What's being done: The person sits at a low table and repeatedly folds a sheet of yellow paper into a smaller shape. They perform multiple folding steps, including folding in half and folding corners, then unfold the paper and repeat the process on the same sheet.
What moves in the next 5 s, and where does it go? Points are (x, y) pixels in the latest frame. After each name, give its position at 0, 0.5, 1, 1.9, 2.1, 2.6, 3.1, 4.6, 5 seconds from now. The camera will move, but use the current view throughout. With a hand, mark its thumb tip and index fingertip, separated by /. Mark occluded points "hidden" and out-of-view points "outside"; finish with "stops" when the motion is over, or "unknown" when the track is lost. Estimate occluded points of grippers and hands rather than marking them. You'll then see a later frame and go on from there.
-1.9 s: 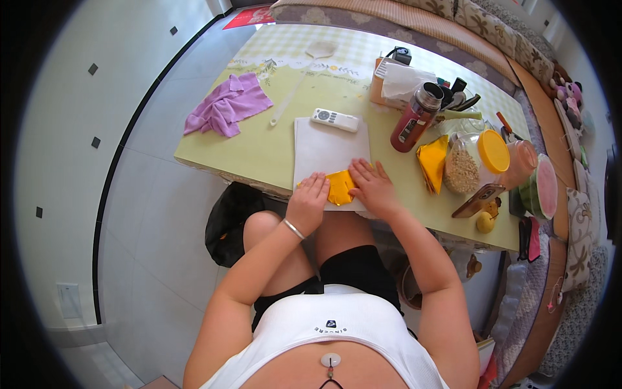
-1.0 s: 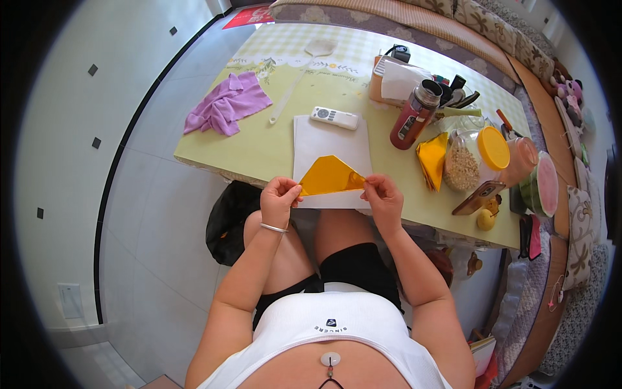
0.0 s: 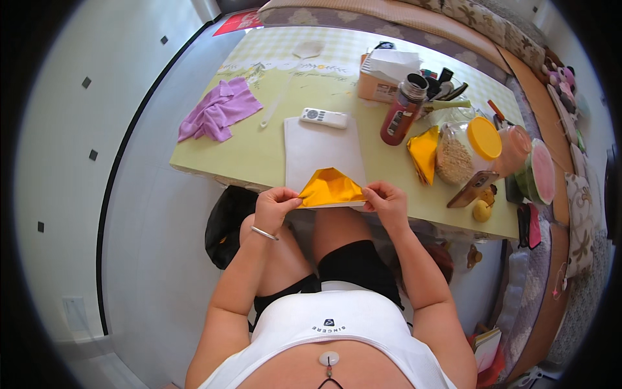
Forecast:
gold foil paper folded into an ingot shape: (330, 189) (398, 167) (424, 147) stops
left hand: (299, 199)/(298, 195) (379, 191)/(375, 191) (423, 164)/(423, 167) (308, 209)/(307, 191) (308, 208)/(306, 193) (307, 206)/(304, 200) (304, 195)/(301, 192) (292, 162)/(285, 168) (291, 162)/(284, 166)
right hand: (366, 189)/(363, 190) (426, 193)/(417, 200) (418, 196)/(413, 201) (354, 196)/(356, 190) (346, 206)/(345, 190) (347, 210)/(345, 188) (350, 194)/(351, 185) (353, 160)/(363, 168) (351, 160)/(362, 164)

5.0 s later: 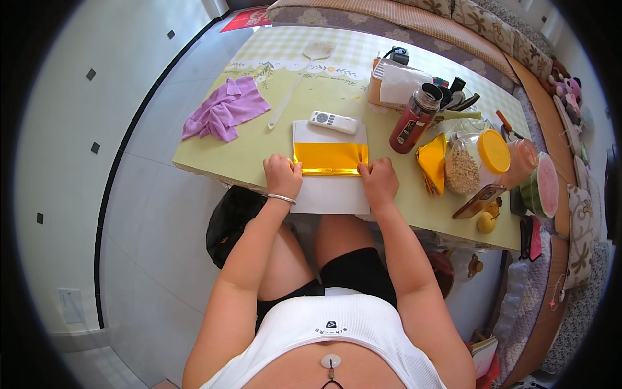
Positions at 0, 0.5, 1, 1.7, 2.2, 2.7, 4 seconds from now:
left hand: (298, 165)/(291, 170) (299, 165)/(293, 157) (330, 195)/(328, 161) (300, 165)/(297, 152) (298, 160)/(295, 145) (295, 156)/(295, 158) (313, 172)/(328, 157)
right hand: (359, 166)/(369, 170) (360, 166)/(370, 169) (334, 180)/(341, 155) (359, 162)/(366, 146) (360, 161)/(372, 146) (363, 154)/(361, 157) (362, 171)/(368, 171)

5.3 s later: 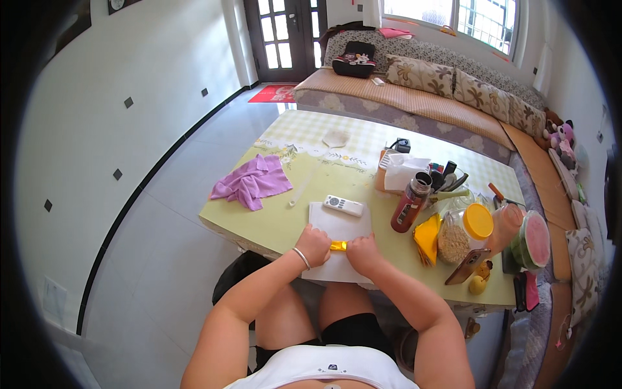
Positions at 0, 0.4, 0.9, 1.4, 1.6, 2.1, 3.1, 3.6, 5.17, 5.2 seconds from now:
gold foil sheet with white back: (338, 246) (348, 241) (317, 252) (326, 239) (326, 239) (337, 250) stops
left hand: (326, 251)/(322, 247) (337, 242)/(335, 244) (314, 249)/(321, 249) (337, 284)/(337, 269) (318, 282)/(324, 275) (317, 265)/(319, 260) (317, 246)/(312, 245) (342, 281)/(338, 255) (308, 266)/(312, 251) (307, 265)/(312, 250)
right hand: (353, 252)/(354, 248) (358, 243)/(355, 238) (365, 261)/(361, 256) (348, 279)/(350, 276) (346, 282)/(347, 279) (357, 261)/(361, 261) (356, 246)/(362, 246) (355, 245)/(362, 246) (351, 271)/(355, 247) (351, 271)/(355, 247)

